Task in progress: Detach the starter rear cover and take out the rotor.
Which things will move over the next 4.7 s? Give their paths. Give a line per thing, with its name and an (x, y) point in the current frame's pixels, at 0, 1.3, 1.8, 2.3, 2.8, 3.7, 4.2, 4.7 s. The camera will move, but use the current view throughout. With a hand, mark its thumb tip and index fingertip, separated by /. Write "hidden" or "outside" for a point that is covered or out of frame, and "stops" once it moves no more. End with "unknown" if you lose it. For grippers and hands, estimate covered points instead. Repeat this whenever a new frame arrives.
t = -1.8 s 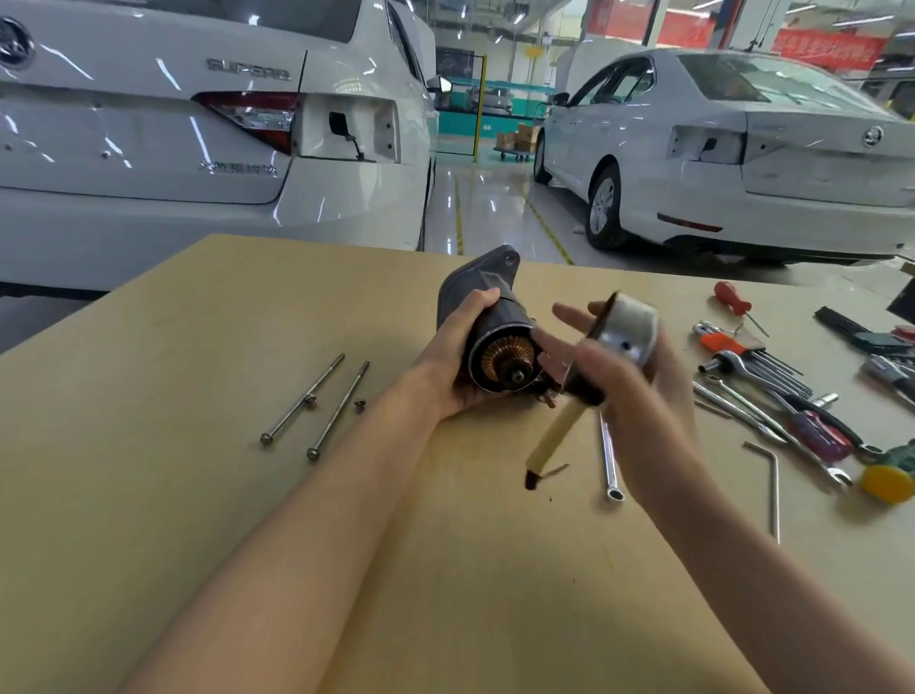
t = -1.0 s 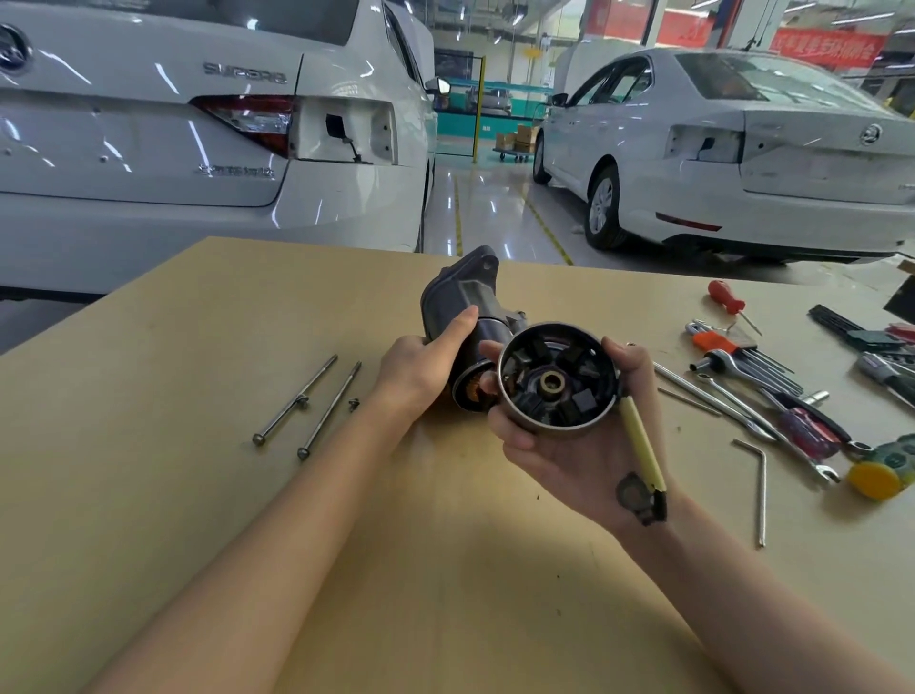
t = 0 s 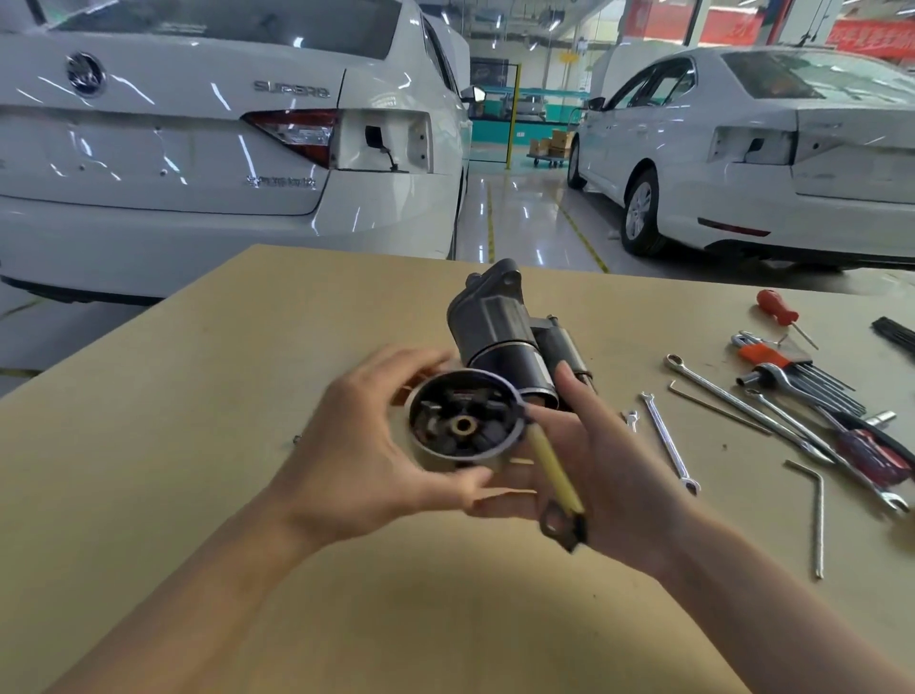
round metal rear cover with yellow lead: (465, 421) (295, 381) stops
starter drive housing with solenoid: (503, 315) (516, 311) (527, 313) (525, 346) (473, 346) (431, 337) (446, 336) (439, 337)
black cylindrical stator housing: (518, 372) (511, 390) (511, 364) (495, 336) (428, 282) (358, 295) (424, 264) (418, 262)
copper-wound rotor: hidden (518, 413) (520, 382) (501, 326) (428, 252) (346, 262) (424, 231) (417, 225)
left hand: (491, 483)/(471, 355) (478, 362)/(549, 340) (505, 386)/(528, 313) (502, 403)/(515, 300) (457, 366)/(454, 293) (400, 360)/(403, 299) (458, 328)/(449, 277) (447, 312)/(445, 276)
right hand: (539, 365)/(450, 413) (548, 345)/(559, 367) (540, 307)/(553, 330) (547, 344)/(536, 282) (560, 286)/(535, 275) (529, 343)/(514, 327) (415, 493)/(384, 475) (335, 413)/(315, 402)

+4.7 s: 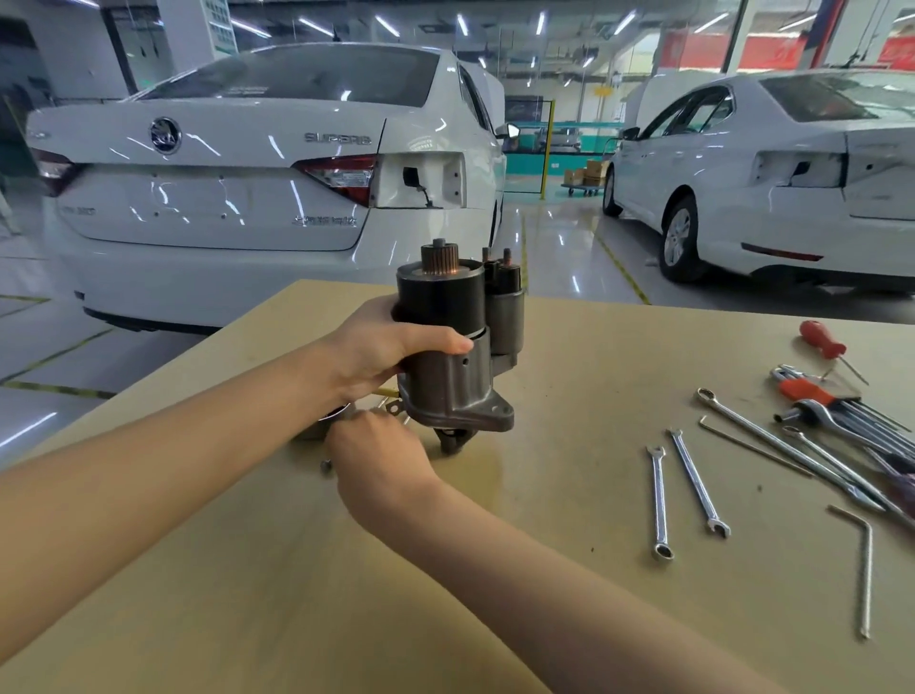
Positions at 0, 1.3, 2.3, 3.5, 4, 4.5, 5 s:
starter drive housing with solenoid: (460, 372) (524, 428) (591, 412) (566, 380) stops
black cylindrical stator housing: (442, 301) (403, 226) (474, 382) (456, 448) (479, 399) (460, 414) (464, 414)
copper-wound rotor: (440, 268) (405, 233) (484, 374) (457, 460) (485, 345) (460, 377) (463, 382)
left hand: (468, 349)/(468, 313) (429, 225)/(457, 237) (522, 441)/(482, 350) (417, 378)/(504, 446) (484, 481)/(470, 326) (501, 468)/(477, 367) (505, 469)/(472, 372)
right hand: (362, 442)/(344, 431) (551, 304)/(550, 371) (641, 323)/(628, 393) (439, 553)/(430, 372) (453, 416)/(479, 419) (438, 441)/(470, 315) (432, 435)/(468, 355)

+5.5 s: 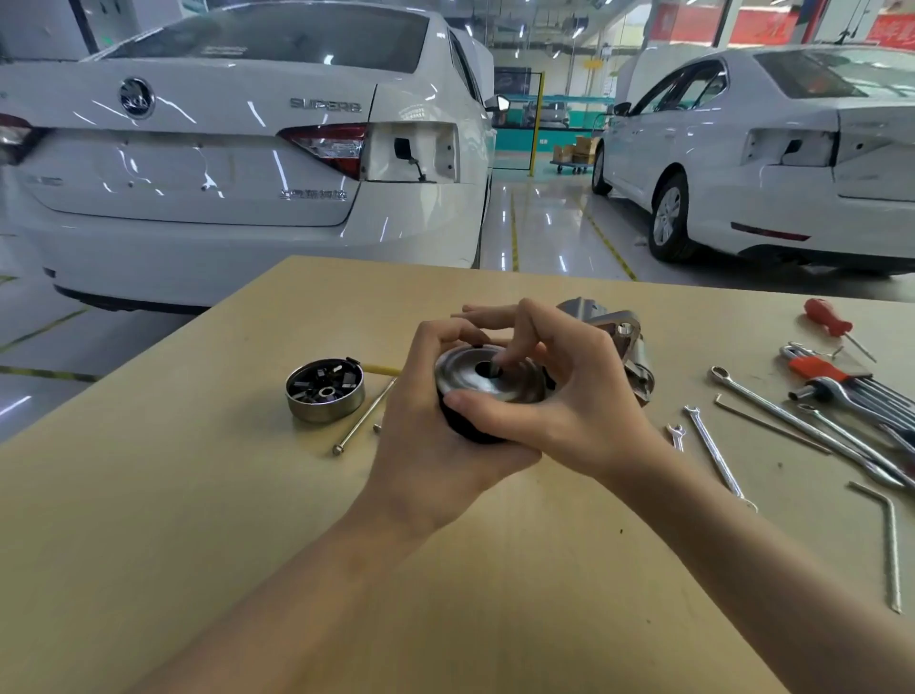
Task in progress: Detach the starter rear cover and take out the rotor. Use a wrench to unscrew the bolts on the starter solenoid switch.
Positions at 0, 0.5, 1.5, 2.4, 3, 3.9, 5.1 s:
black cylindrical stator housing: (490, 393) (492, 385) (302, 295) (322, 384) (346, 400) (338, 396) (312, 403)
copper-wound rotor: hidden hidden (458, 448) (454, 388) (414, 382) (416, 380) (443, 382)
left hand: (533, 443)/(487, 344) (553, 426)/(490, 335) (316, 273)/(298, 253) (365, 390)/(310, 338) (377, 451)/(347, 344) (382, 440)/(338, 329) (524, 398)/(523, 338)
right hand: (452, 401)/(517, 373) (467, 363)/(493, 357) (439, 476)/(454, 432) (434, 365)/(458, 402) (385, 384)/(441, 387) (388, 384)/(441, 386) (680, 302)/(677, 301)

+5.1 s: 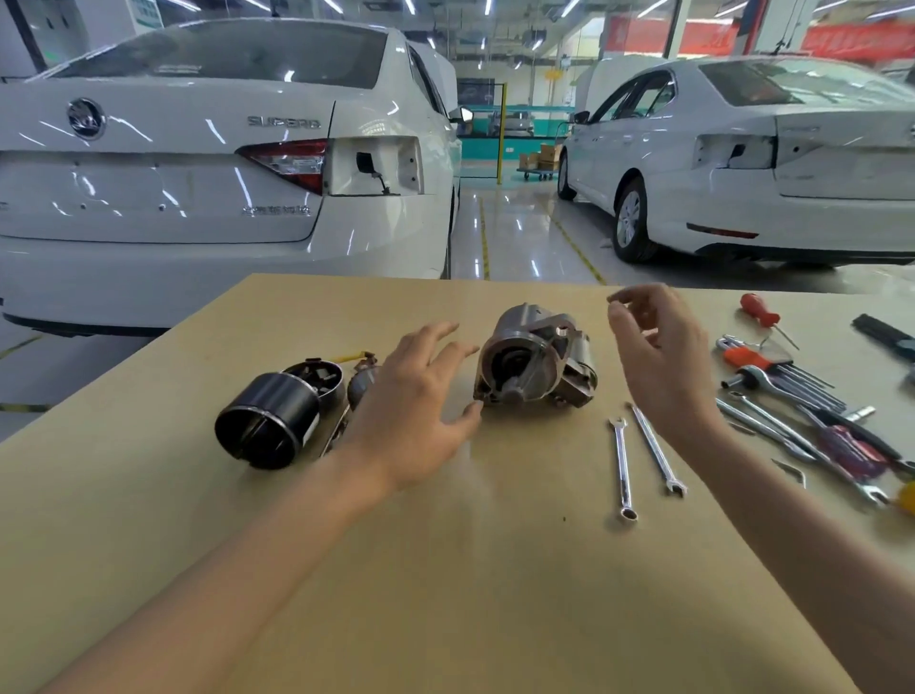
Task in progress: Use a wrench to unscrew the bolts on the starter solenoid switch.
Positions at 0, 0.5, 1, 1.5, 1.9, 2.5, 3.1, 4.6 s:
starter drive housing with solenoid: (536, 359) (536, 359) (536, 359) (549, 362) (546, 361) (524, 362) (570, 337) (633, 340)
black cylindrical stator housing: (267, 419) (275, 416) (278, 434) (288, 434) stops
left hand: (474, 401)/(471, 345) (307, 400)/(234, 401) (299, 452)/(243, 405) (567, 419)/(540, 298) (546, 396)/(542, 311) (548, 397)/(498, 315) (520, 390)/(462, 283) (497, 389)/(503, 380)
right hand: (611, 305)/(608, 304) (618, 338)/(607, 337) (620, 348)/(609, 347) (563, 418)/(564, 349) (559, 400)/(561, 342) (525, 433)/(542, 368) (554, 389)/(581, 405) (676, 346)/(634, 354)

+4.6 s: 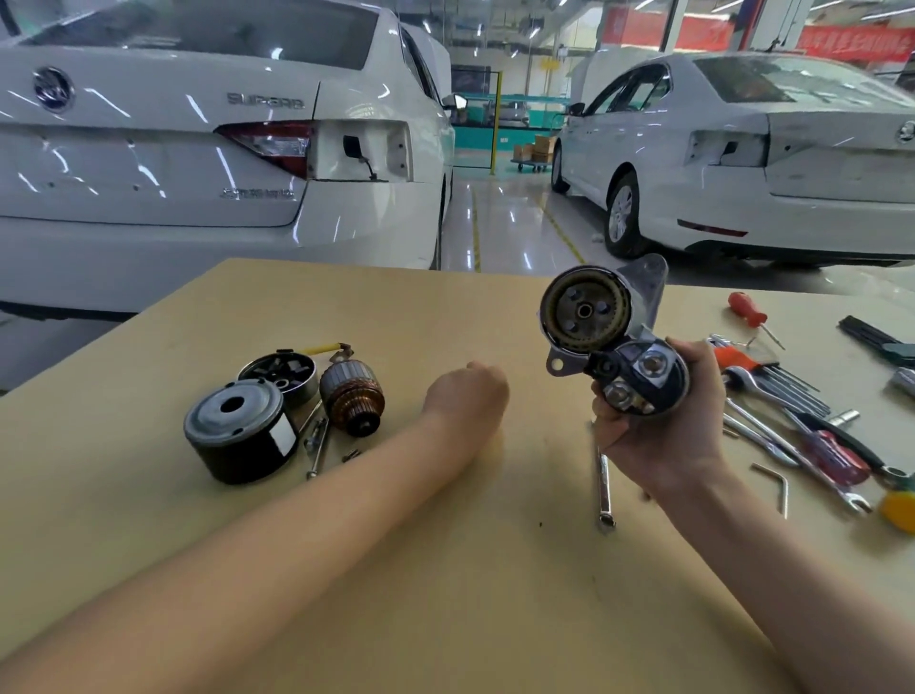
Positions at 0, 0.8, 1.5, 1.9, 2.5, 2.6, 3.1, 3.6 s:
starter drive housing with solenoid: (612, 336) (590, 336) (575, 345) (574, 370) (574, 317) (568, 317) (539, 319) (536, 328)
left hand: (474, 384)/(481, 375) (352, 424)/(360, 417) (430, 448)/(433, 372) (529, 425)/(496, 307) (524, 361)/(495, 306) (470, 312)/(495, 306) (459, 324)/(499, 324) (490, 328)/(513, 311)
right hand: (655, 343)/(611, 351) (636, 345)/(586, 363) (630, 349)/(585, 367) unknown

